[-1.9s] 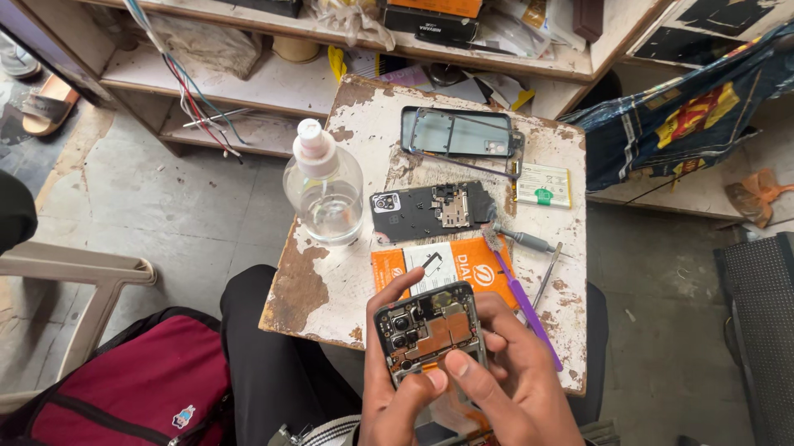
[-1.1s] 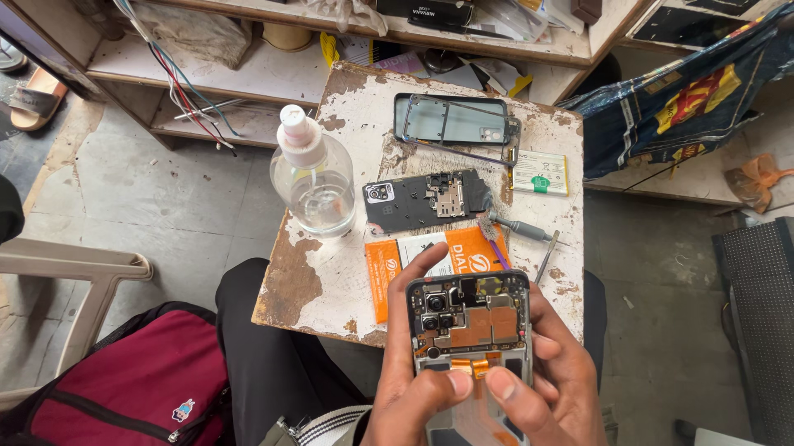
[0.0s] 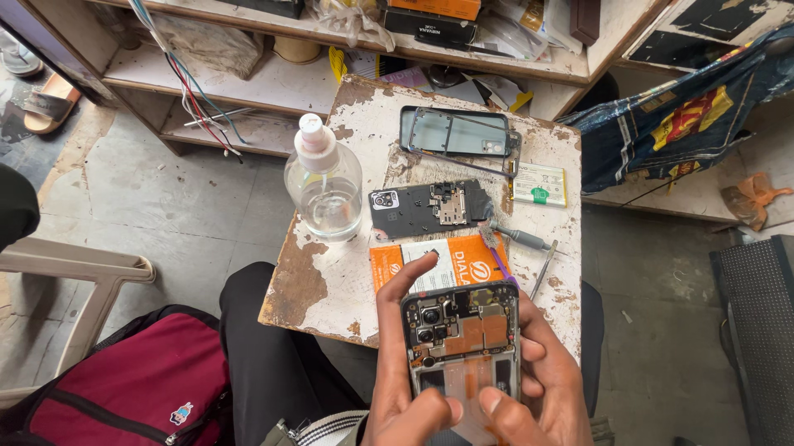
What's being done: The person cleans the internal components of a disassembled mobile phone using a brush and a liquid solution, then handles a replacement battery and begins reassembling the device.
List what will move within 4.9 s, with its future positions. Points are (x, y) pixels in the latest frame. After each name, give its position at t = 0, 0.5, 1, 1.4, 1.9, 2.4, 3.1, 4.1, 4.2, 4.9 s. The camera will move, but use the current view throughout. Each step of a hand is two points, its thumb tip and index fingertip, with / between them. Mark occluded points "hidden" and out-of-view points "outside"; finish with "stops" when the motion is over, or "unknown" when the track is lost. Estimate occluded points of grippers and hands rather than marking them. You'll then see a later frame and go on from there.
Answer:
opened smartphone with exposed circuit board: (469, 384) (462, 382) (463, 387) (453, 382) (445, 373) (443, 380) (383, 336) (377, 347) (374, 348) (364, 356)
left hand: (458, 399)/(429, 258) (442, 399)/(420, 263) (447, 386)/(428, 272) (437, 368)/(425, 273) (430, 359)/(432, 295) (426, 368)/(415, 316) (359, 306)/(372, 265) (360, 333)/(347, 278) (359, 333)/(346, 277) (356, 347)/(337, 289)
right hand: (495, 391)/(496, 299) (489, 387)/(490, 301) (477, 360)/(473, 293) (468, 361)/(471, 295) (496, 352)/(482, 307) (466, 398)/(474, 310) (474, 387)/(444, 357) (468, 382)/(452, 367) (468, 384)/(449, 366) (473, 379)/(447, 358)

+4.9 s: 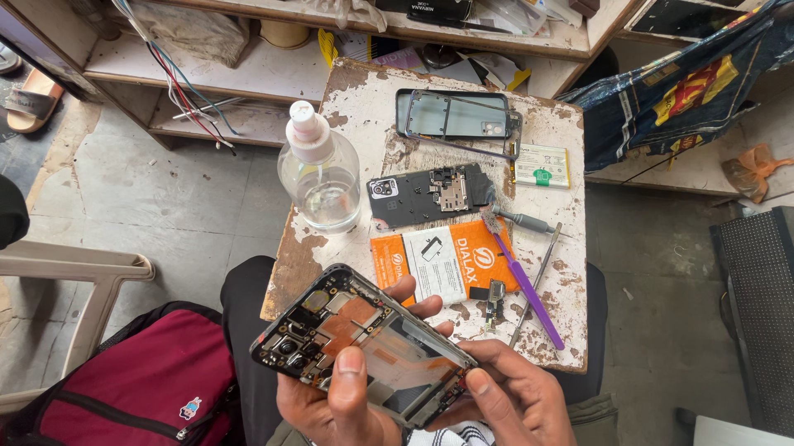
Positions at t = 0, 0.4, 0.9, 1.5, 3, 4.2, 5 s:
opened smartphone with exposed circuit board: (366, 351) (360, 360) (363, 346) (357, 344) (383, 334) (372, 355) (412, 334)
white phone battery with green sticker: (542, 166) (542, 166) (542, 166) (542, 166) (542, 166) (542, 166) (579, 183)
left hand: (356, 345)/(334, 284) (352, 352)/(367, 295) (341, 339)/(300, 269) (341, 337)/(317, 276) (372, 312)/(364, 262) (347, 320)/(349, 284) (367, 303)/(380, 258)
right hand: (478, 368)/(451, 346) (476, 366)/(455, 352) (457, 373)/(453, 337) (458, 373)/(439, 345) (465, 371)/(459, 363) (531, 183)/(555, 137) (568, 187)/(573, 176)

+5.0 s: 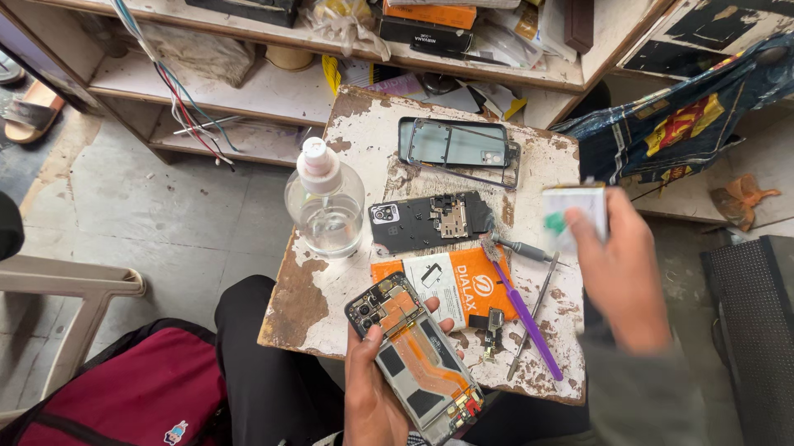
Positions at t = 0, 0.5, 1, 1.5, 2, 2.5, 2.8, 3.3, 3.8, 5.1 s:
opened smartphone with exposed circuit board: (413, 359) (392, 319) (394, 328) (396, 339) (395, 338) (399, 336) (403, 341) (402, 345) (404, 348) (409, 371)
white phone battery with green sticker: (576, 217) (410, 370) (420, 350) (439, 359) (427, 367) (412, 364) (410, 360) (411, 364) (410, 368) (420, 385)
left hand: (371, 327)/(383, 282) (354, 322)/(385, 282) (358, 320)/(384, 280) (376, 321)/(383, 277) (345, 318)/(390, 280) (359, 331)/(392, 285) (396, 339)/(388, 287) (400, 333)/(395, 289) (411, 339)/(401, 293) (325, 319)/(397, 284)
right hand: (565, 220)/(570, 209) (419, 366)/(418, 344) (432, 350)/(435, 324) (465, 393)/(457, 369) (443, 366)/(445, 328) (420, 359)/(432, 321) (419, 353)/(441, 307) (427, 364)/(440, 299) (429, 378)/(436, 304) (453, 362)/(450, 309)

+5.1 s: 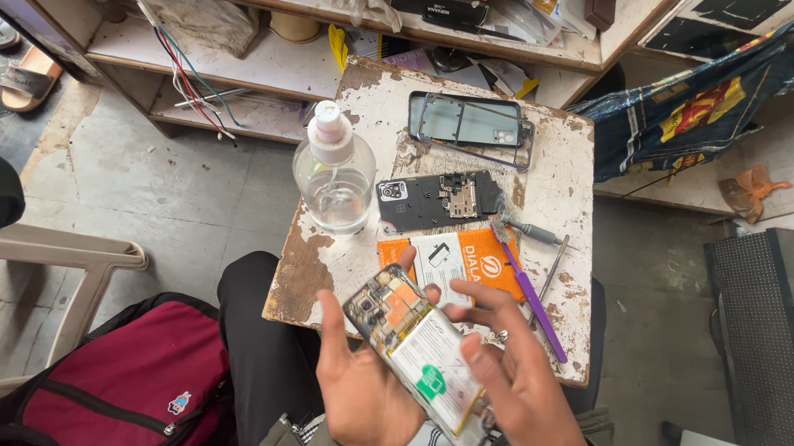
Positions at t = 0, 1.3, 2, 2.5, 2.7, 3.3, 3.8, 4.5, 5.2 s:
opened smartphone with exposed circuit board: (419, 354) (429, 329) (420, 332) (416, 329) (421, 332) (413, 329) stops
thin metal pry tool: (542, 295) (560, 292) (611, 327) (517, 392) (523, 300) (506, 290) (507, 287) (505, 290) (501, 286)
left hand: (333, 300)/(408, 265) (403, 276)/(389, 285) (394, 268)/(386, 281) (400, 266)/(388, 275) (401, 267)/(391, 273) (395, 259)/(383, 271) stops
right hand: (465, 346)/(461, 292) (571, 252)/(577, 265) (642, 297)/(620, 297) (536, 360)/(530, 354) (485, 315)/(483, 306) (458, 304)/(453, 297) (457, 304)/(451, 297) (453, 307)/(447, 302) (451, 307)/(446, 301)

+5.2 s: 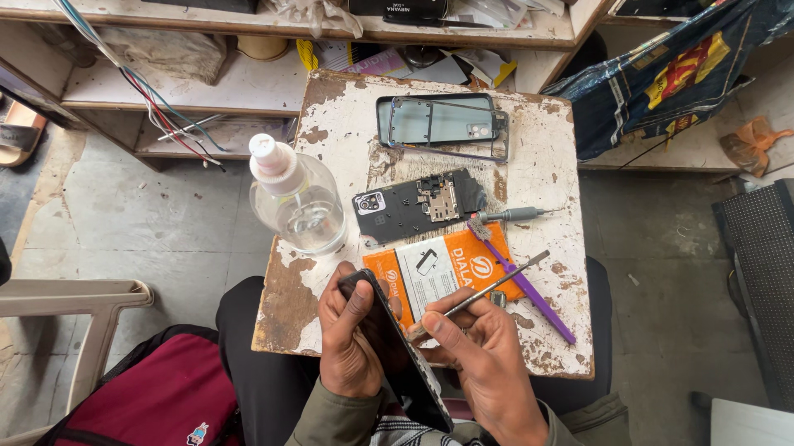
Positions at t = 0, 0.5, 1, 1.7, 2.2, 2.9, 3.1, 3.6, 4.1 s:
opened smartphone with exposed circuit board: (395, 351) (398, 351) (393, 353) (399, 351) (398, 350) (399, 352) (398, 352) (400, 350) (412, 345)
thin metal pry tool: (479, 294) (481, 297) (477, 298) (479, 303) (482, 301) (482, 301) (480, 301) (480, 301) (508, 297)
left hand: (363, 281)/(360, 296) (368, 282)/(360, 299) (370, 281)/(365, 295) (381, 278)/(383, 279) (381, 278)/(383, 278) (384, 280)/(388, 272) (384, 280)/(387, 272) (386, 279)/(389, 272) (406, 275)/(395, 265)
right hand: (434, 319)/(430, 312) (437, 318)/(434, 312) (437, 319)/(435, 311) (457, 311)/(453, 304) (454, 313)/(452, 304) (452, 313)/(450, 307) (452, 314)/(451, 308) (454, 313)/(453, 305) (479, 303)/(473, 292)

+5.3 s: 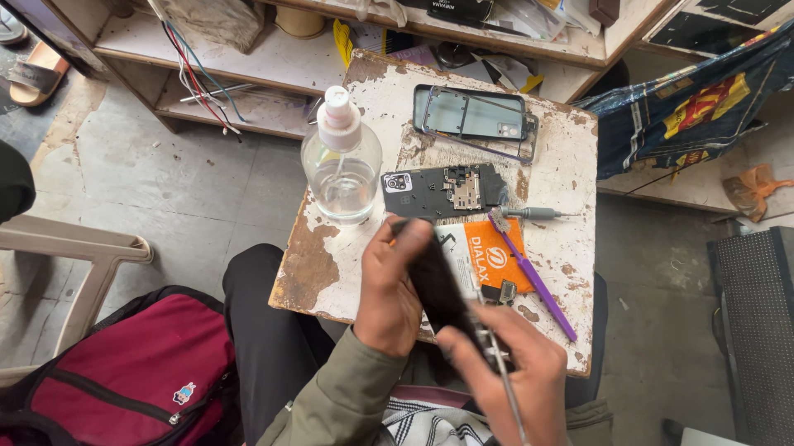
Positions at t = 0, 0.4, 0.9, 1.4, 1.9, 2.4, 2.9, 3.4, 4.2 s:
opened smartphone with exposed circuit board: (442, 297) (391, 312) (527, 316) (564, 343) (509, 341) (461, 314) (470, 320) (468, 318) (495, 391)
white phone battery with green sticker: hidden (402, 330) hidden hidden hidden (482, 331) (493, 336) (490, 333) hidden
thin metal pry tool: (507, 388) (531, 403) (461, 382) (503, 390) (544, 397) (586, 404) (592, 399) (601, 404) hidden
left hand: (407, 228)/(421, 231) (316, 211)/(375, 239) (504, 215)/(525, 222) (560, 237)/(563, 251) (497, 232)/(498, 244) (455, 258)/(470, 233) (473, 274)/(483, 249) (456, 283)/(453, 252) (388, 379)/(379, 383)
right hand: (454, 338)/(468, 308) (471, 357)/(448, 343) (506, 386)/(495, 387) (504, 398)/(485, 405) (494, 395)/(465, 409) (521, 365)/(502, 363) (521, 363)/(527, 366) (544, 352)/(539, 359) (590, 432)/(599, 408)

